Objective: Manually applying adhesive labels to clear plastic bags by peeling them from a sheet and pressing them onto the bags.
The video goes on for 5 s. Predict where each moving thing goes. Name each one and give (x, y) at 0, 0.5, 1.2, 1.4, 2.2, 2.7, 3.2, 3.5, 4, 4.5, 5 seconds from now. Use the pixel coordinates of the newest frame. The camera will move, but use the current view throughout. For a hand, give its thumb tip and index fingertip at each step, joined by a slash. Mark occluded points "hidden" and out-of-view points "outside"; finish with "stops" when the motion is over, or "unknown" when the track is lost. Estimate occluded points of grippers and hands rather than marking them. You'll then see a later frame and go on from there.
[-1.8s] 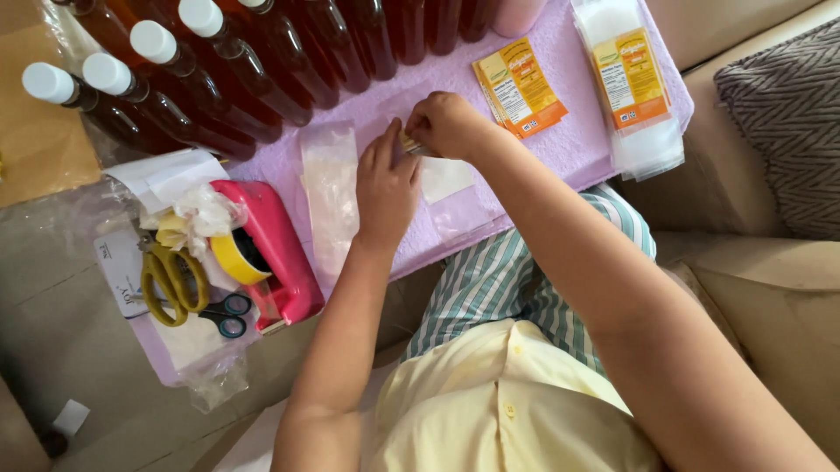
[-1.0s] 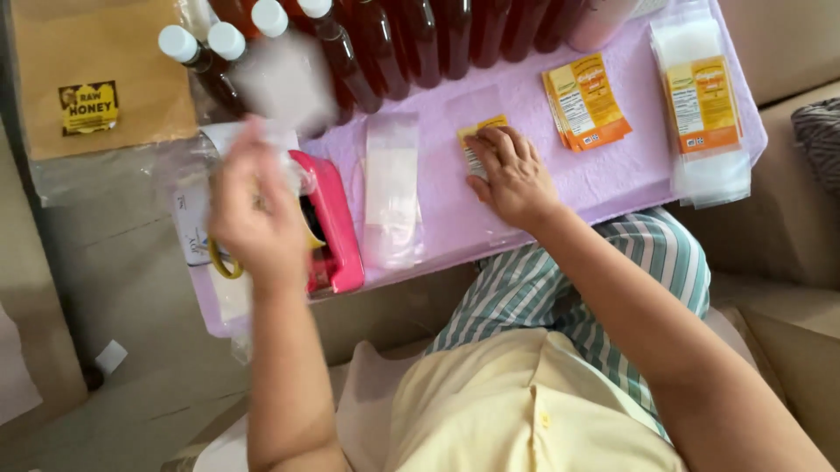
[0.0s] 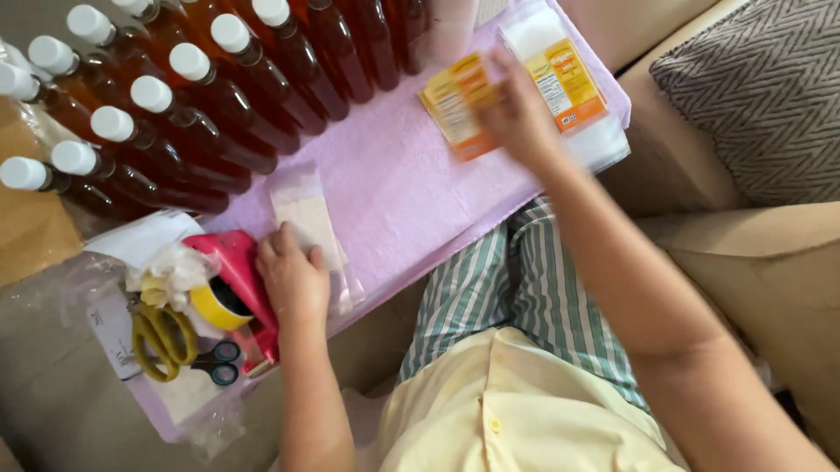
clear plastic bag with yellow-orange label: (483, 100) (559, 86) stops
clear plastic bag with white panel: (310, 233) (313, 234) (387, 189) (388, 191) (380, 178) stops
yellow-orange adhesive label: (459, 114) (459, 114) (462, 108) (460, 110) (433, 244) (442, 259) (443, 253) (439, 233) (425, 192) (421, 188) (431, 189)
left hand: (313, 251)/(286, 225) (304, 248)/(284, 230) (398, 202)/(379, 174) (399, 200)/(379, 178) (406, 222)/(404, 219) (397, 243)/(400, 237) (404, 240)/(406, 235) (399, 222)/(402, 219) (385, 181)/(389, 181) (381, 185)/(384, 184) (393, 186)/(400, 188)
right hand: (479, 109)/(493, 52) (572, 80)/(577, 46) (465, 136)/(486, 93) (480, 122)/(487, 99) (400, 233)/(403, 215) (402, 247)/(405, 235) (399, 241)/(403, 232) (395, 228)/(398, 217) (388, 183)/(390, 175) (392, 184)/(395, 178) (397, 188)/(401, 181)

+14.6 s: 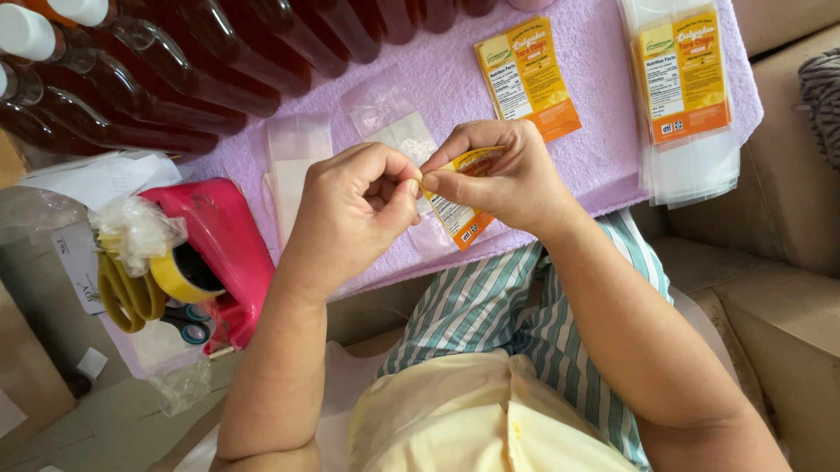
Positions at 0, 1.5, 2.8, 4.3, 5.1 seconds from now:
yellow-orange adhesive label: (462, 203) (461, 204) (458, 197) (461, 207) (444, 160)
right hand: (417, 188)/(426, 172) (419, 187)/(428, 170) (418, 187)/(426, 178) (417, 191)/(425, 177) (441, 166)/(487, 80)

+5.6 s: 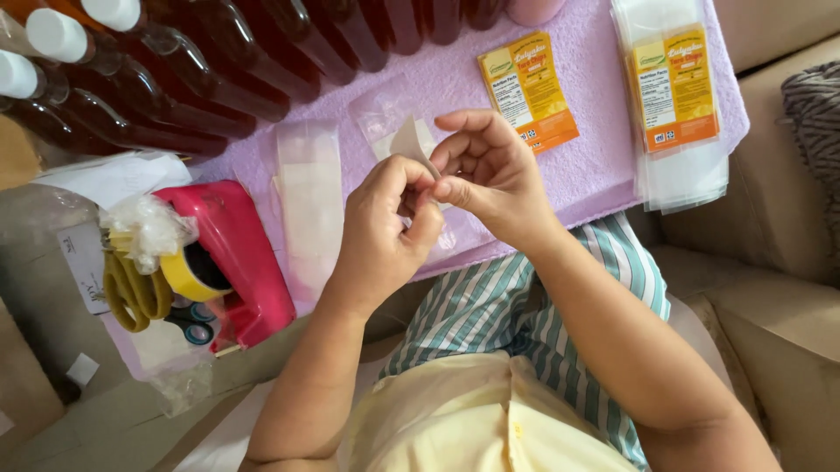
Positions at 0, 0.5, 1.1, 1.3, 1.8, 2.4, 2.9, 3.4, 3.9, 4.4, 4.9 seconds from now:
yellow-orange adhesive label: (417, 151) (392, 178) (385, 199) (390, 209) (383, 233) (407, 180) (410, 174) (410, 174) (410, 176) (411, 176) (404, 179)
white label backing paper: (412, 144) (397, 193) (381, 202) (386, 212) hidden hidden hidden hidden hidden hidden hidden
left hand: (427, 190)/(430, 192) (372, 215)/(377, 219) (338, 215)/(348, 213) (354, 213)/(349, 205) (359, 232)/(357, 215) (373, 181)/(363, 174) (399, 196)/(381, 170) (402, 201)/(382, 174) (399, 201)/(383, 173) (400, 202)/(384, 170) (399, 204)/(391, 174)
right hand: (431, 188)/(442, 118) (416, 192)/(418, 175) (418, 217)/(408, 204) (411, 226)/(404, 212) (383, 251)/(416, 180) (415, 181)/(417, 140) (427, 185)/(427, 157) (426, 189)/(426, 161) (429, 185)/(426, 160) (430, 185)/(426, 157) (428, 192)/(406, 156)

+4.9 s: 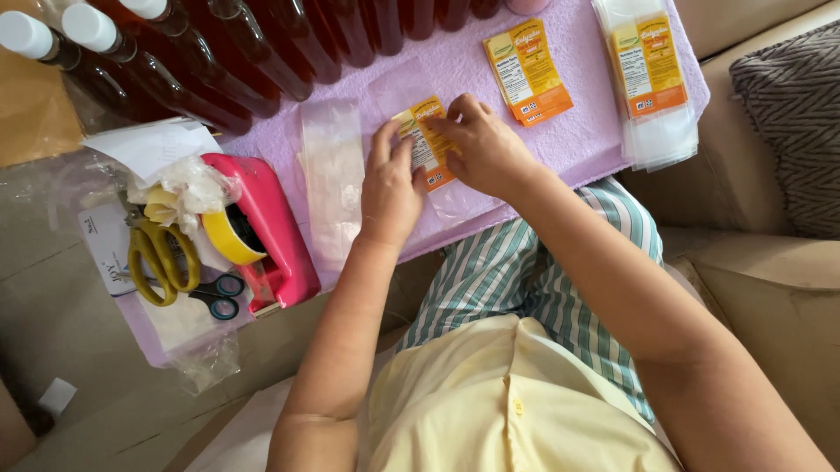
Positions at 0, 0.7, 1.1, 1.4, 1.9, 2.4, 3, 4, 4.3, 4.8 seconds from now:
clear plastic bag with white panel: (428, 147) (428, 147) (428, 147) (428, 147) (428, 147) (428, 147) (428, 147) (419, 147) (431, 146) (628, 59)
yellow-orange adhesive label: (427, 143) (423, 143) (426, 145) (427, 144) (428, 140) (428, 140) (413, 127) (419, 144) (430, 143) (626, 54)
white label backing paper: hidden hidden hidden (443, 176) (443, 176) (443, 176) (432, 144) (175, 108) (141, 147) (150, 149)
left hand: (421, 168)/(414, 140) (407, 162)/(403, 174) (425, 186)/(423, 193) (416, 164)/(414, 165) (325, 213)/(323, 211) (443, 213)/(444, 205) (415, 155)/(424, 147) (184, 192)/(206, 199) (154, 188)/(150, 166) (348, 207)/(304, 172)
right hand: (448, 154)/(430, 120) (448, 156)/(416, 99) (450, 152)/(416, 98) (433, 126)/(421, 108) (419, 114)/(425, 114) (416, 117)/(422, 114) (416, 126)/(419, 116) (411, 172)/(406, 128) (424, 175)/(441, 99) (634, 50)/(661, 0)

